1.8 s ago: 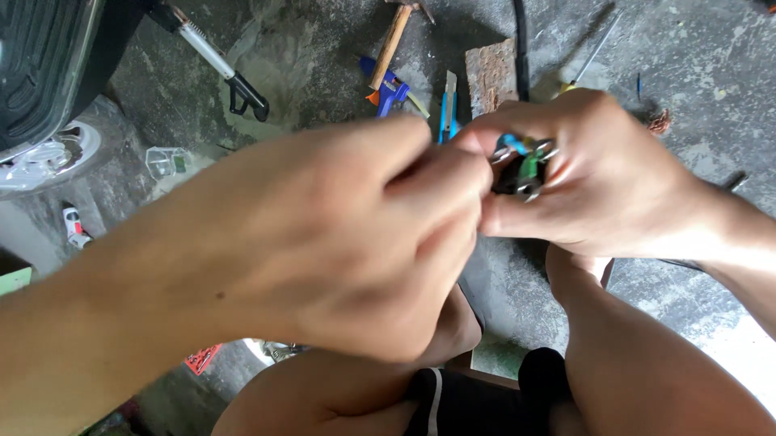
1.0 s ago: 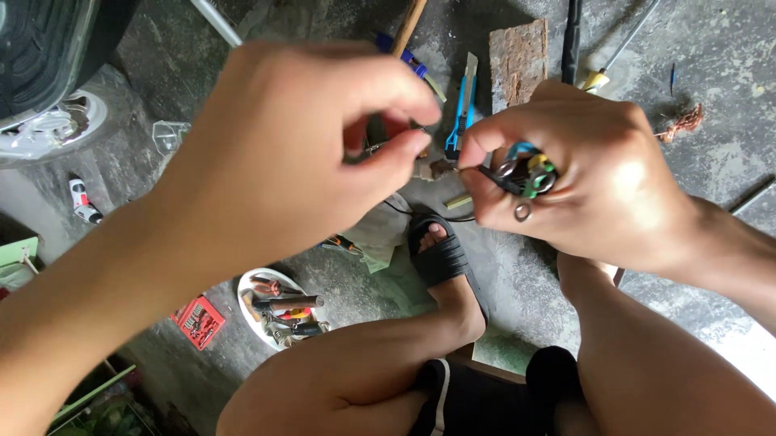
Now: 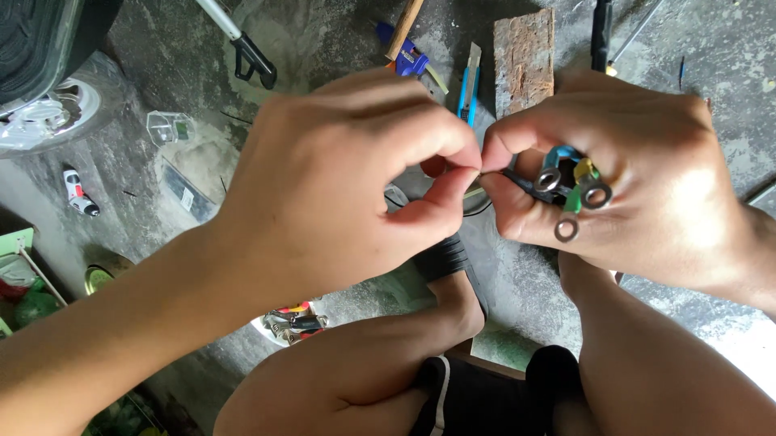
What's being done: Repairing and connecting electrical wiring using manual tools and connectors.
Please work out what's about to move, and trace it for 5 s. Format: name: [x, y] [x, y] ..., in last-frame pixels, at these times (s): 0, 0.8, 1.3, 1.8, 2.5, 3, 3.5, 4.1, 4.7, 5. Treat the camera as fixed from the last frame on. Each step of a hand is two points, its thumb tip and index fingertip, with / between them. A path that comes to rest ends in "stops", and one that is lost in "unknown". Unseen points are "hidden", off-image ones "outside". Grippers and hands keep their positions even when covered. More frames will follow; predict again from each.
black wire harness with ring terminals and white connector: [558, 184] [568, 184] [582, 183] [553, 185] [559, 182] [559, 171] [527, 196] [542, 187] [535, 200] [549, 192]
left hand: [458, 175]/[445, 173] [468, 174]/[480, 162] [430, 203]/[456, 169] [462, 186]/[443, 172] [411, 169]/[425, 154] [405, 176]/[391, 183] [460, 168]/[460, 178] [430, 194]/[432, 180] [456, 200]/[451, 179] [454, 185]/[454, 170]
right hand: [492, 191]/[500, 158] [499, 186]/[507, 154] [516, 194]/[510, 157] [491, 196]/[495, 154] [501, 188]/[505, 150] [496, 192]/[498, 157] [476, 195]/[495, 155] [494, 193]/[497, 164] [484, 203]/[497, 172] [493, 192]/[503, 166]

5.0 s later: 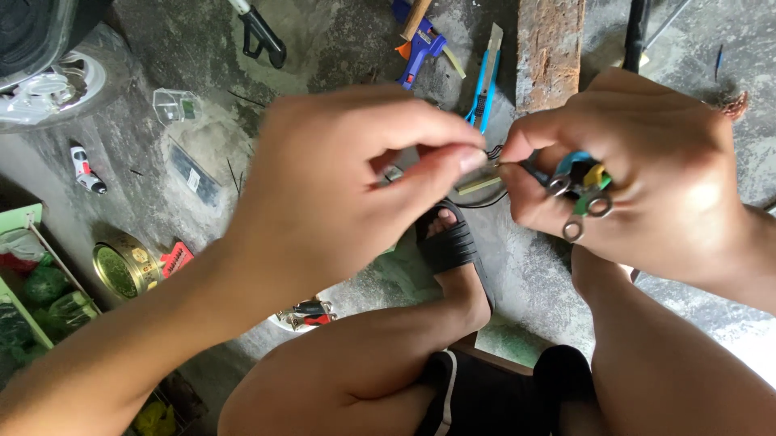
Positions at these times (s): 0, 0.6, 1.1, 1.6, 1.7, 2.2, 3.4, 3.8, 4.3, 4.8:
black wire harness with ring terminals and white connector: [567, 184] [592, 184] [697, 141] [767, 168] outside outside outside outside outside outside
red and black cutting pliers: [357, 101] [357, 101] [357, 101] [367, 101] [352, 73] hidden [529, 26] hidden hidden hidden
left hand: [465, 176]/[466, 159] [444, 179]/[464, 151] [369, 101]/[355, 93] [386, 103]/[366, 93] [382, 77]/[368, 73] unknown
right hand: [504, 182]/[517, 155] [514, 191]/[518, 154] [638, 148]/[640, 143] [685, 179]/[679, 152] [739, 170]/[733, 137] outside outside/[712, 181] [762, 244]/[745, 179] [708, 221]/[717, 173] [725, 189]/[730, 155]

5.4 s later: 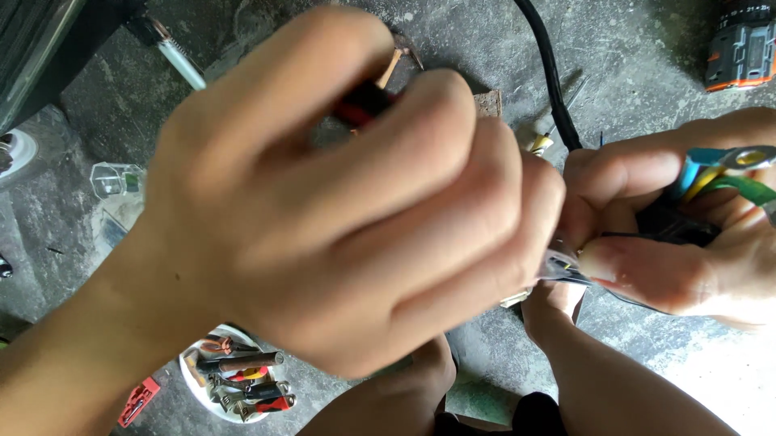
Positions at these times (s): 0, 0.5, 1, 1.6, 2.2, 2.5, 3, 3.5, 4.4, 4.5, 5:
black wire harness with ring terminals and white connector: [673, 222] [679, 220] [683, 219] [667, 232] [648, 237] [646, 236] [632, 230] [623, 211] [627, 236] [609, 220] [584, 218]
red and black cutting pliers: [370, 107] [387, 135] [406, 104] [512, 228] [507, 235] [508, 234] [490, 228] [448, 223] [328, 130] [300, 153] [287, 170]
left hand: [449, 259]/[438, 163] [386, 201]/[377, 120] [442, 245]/[445, 140] [470, 271]/[480, 143] [484, 283]/[494, 147] [493, 283]/[488, 154] [472, 266]/[457, 157] [485, 259]/[418, 227] [347, 130]/[317, 112] [322, 151]/[299, 149] [304, 163]/[285, 162]

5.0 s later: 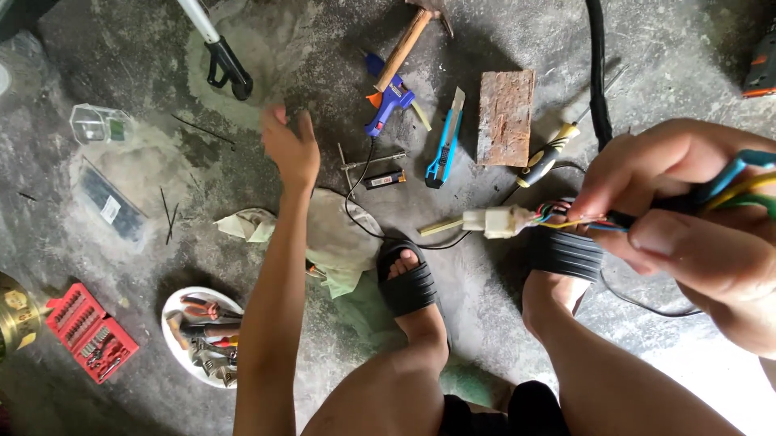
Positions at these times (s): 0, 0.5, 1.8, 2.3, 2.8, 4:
black wire harness with ring terminals and white connector: [649, 212] [629, 229] [625, 249] [618, 245] [611, 239] [593, 241]
red and black cutting pliers: [309, 115] [297, 161] stops
left hand: [310, 113]/[288, 108] [556, 259]/[518, 229] [521, 217]/[511, 209] [497, 210]/[501, 196] [485, 236]/[510, 208] [491, 243]/[498, 203]
right hand: [664, 245]/[608, 211] [621, 259]/[580, 223] [572, 251]/[573, 216] [572, 246]/[570, 220] [563, 235]/[563, 214] [557, 248]/[570, 211]

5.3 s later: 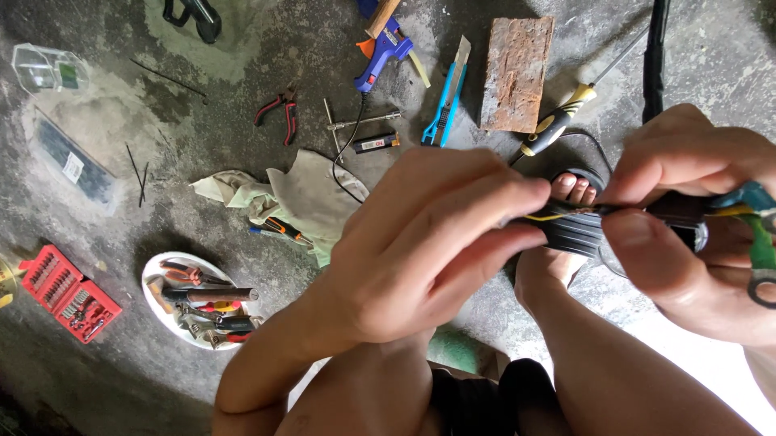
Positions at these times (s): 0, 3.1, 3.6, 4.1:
right hand: [617, 220]/[624, 199] [533, 77]/[532, 89] [530, 79]/[534, 92] [520, 80]/[519, 78]

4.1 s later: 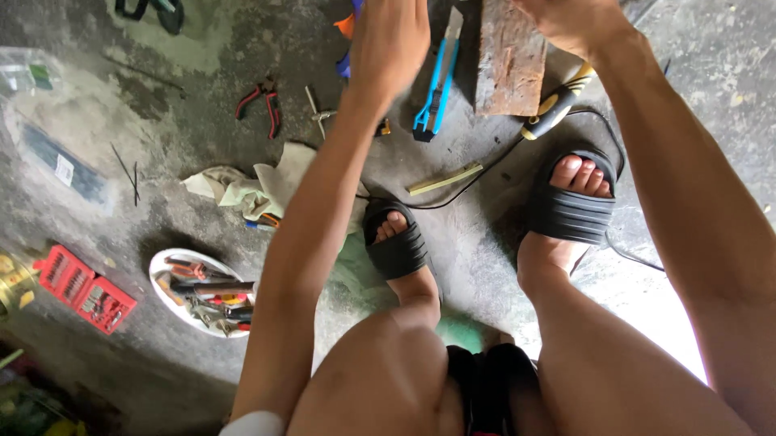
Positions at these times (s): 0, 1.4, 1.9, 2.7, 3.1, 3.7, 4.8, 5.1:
black wire harness with ring terminals and white connector: hidden hidden hidden hidden [595, 7] [638, 94] [621, 116] [638, 141]
wooden-handled claw hammer: hidden [482, 4] outside [346, 51] [247, 88] stops
left hand: outside/[421, 10] [469, 15]/outside [471, 18]/outside [314, 9]/[309, 7] [425, 17]/[414, 7] [539, 137]/[528, 120] [536, 143]/[519, 137] [537, 160]/[525, 162]
right hand: [513, 1]/outside outside/[524, 18] outside/[526, 4] outside [568, 14]/[570, 17] [580, 105]/[596, 89] [557, 127]/[581, 108] [565, 148]/[601, 117]

